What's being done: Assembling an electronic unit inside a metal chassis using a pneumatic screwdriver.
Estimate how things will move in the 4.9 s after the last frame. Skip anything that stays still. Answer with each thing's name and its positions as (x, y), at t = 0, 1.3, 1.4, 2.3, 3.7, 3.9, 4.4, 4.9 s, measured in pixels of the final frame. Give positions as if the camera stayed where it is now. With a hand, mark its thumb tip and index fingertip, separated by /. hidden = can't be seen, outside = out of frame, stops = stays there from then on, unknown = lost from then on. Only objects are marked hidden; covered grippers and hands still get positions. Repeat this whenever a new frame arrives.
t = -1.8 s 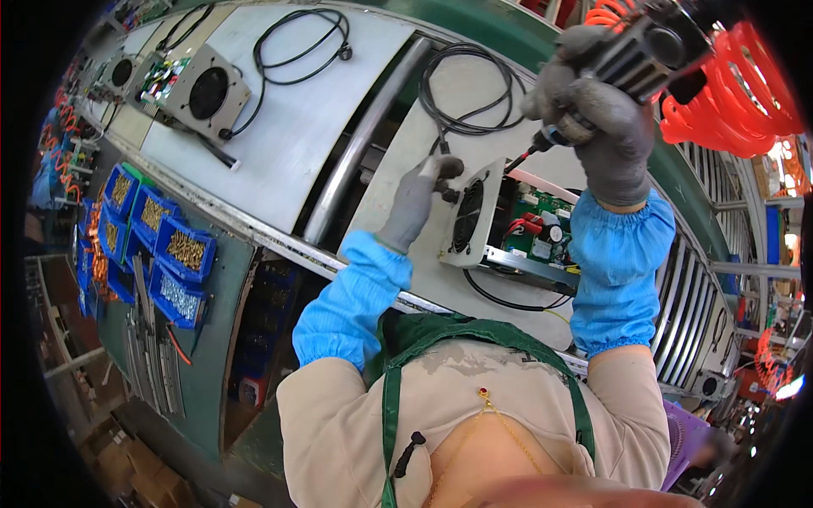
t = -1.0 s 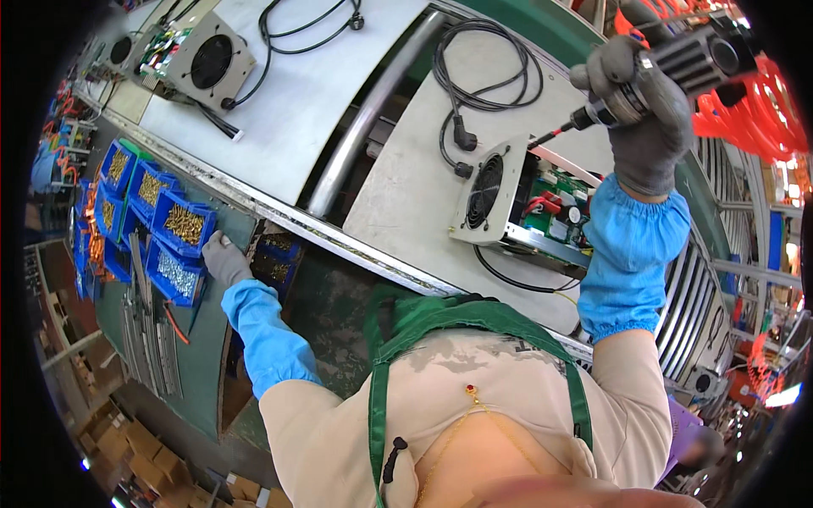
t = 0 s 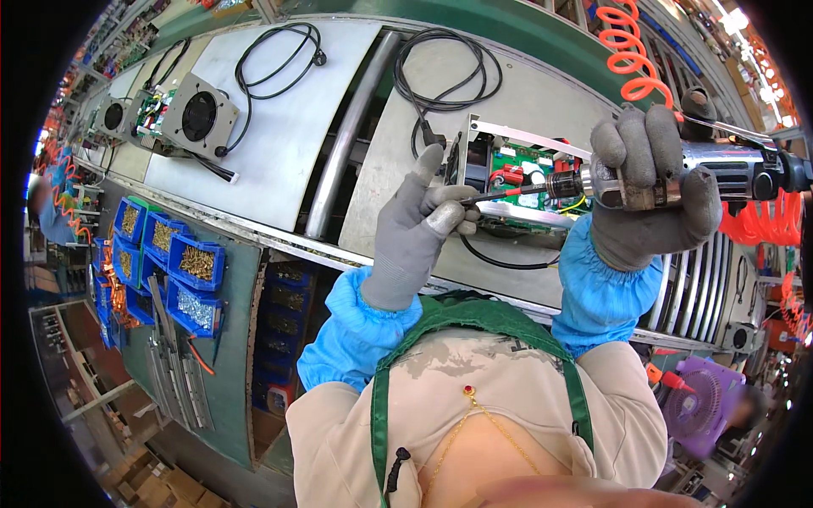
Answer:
pneumatic screwdriver: (686, 177) (722, 247) (719, 247) (733, 230) (756, 242) (753, 231) (741, 204) (731, 148)
left hand: (449, 203)/(431, 154) (536, 240)/(503, 193) (524, 238)/(492, 192) (497, 224)/(451, 186) (613, 161)/(612, 151) (613, 166)/(613, 156) (603, 177)/(598, 165) (604, 193)/(614, 174)
right hand: (712, 187)/(706, 72) (739, 257)/(756, 188) (736, 256)/(753, 188) (741, 251)/(767, 190) (763, 254)/(785, 210) (756, 236)/(779, 194) (721, 192)/(737, 151) (695, 139)/(701, 108)

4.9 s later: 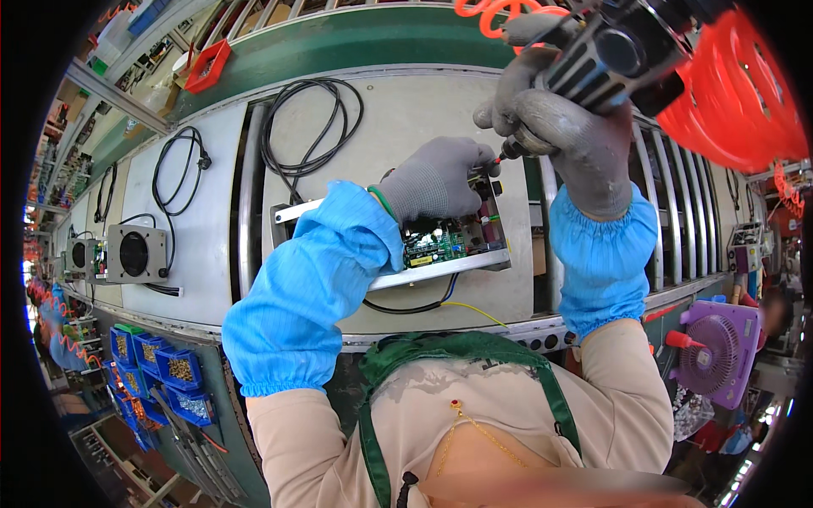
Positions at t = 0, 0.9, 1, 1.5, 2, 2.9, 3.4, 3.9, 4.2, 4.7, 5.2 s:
pneumatic screwdriver: (597, 70) (585, 64) (584, 56) (626, 74) (647, 121) (571, 86) (579, 77) (591, 100) (612, 216) (721, 351) (686, 349)
left hand: (475, 201)/(488, 170) (486, 178)/(468, 172) (477, 204)/(468, 189) (228, 367)/(222, 364) (215, 366)/(207, 368) (200, 371)/(199, 377) (198, 369)/(191, 367) (218, 354)/(215, 351) (215, 360)/(212, 361) (180, 346)/(173, 338) (450, 306)/(458, 277)
right hand: (510, 97)/(509, 36) (544, 65)/(512, 73) (536, 74)/(525, 28) (631, 74)/(590, 57) (688, 101)/(663, 92) (592, 92)/(538, 13) (563, 62)/(548, 56) (585, 112)/(568, 92) (658, 247)/(640, 136) (730, 389)/(792, 299) (693, 363)/(744, 278)

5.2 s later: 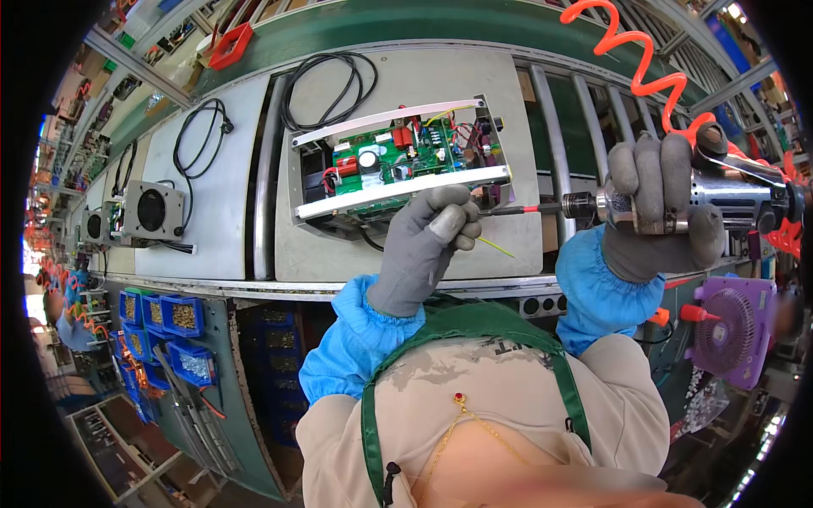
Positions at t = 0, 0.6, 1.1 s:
pneumatic screwdriver: (692, 201) (689, 186) (686, 183)
left hand: (453, 209)/(462, 191) (465, 205)/(475, 187) (474, 208)/(477, 187)
right hand: (706, 222)/(718, 108) (707, 202)/(698, 93) (700, 193)/(696, 98)

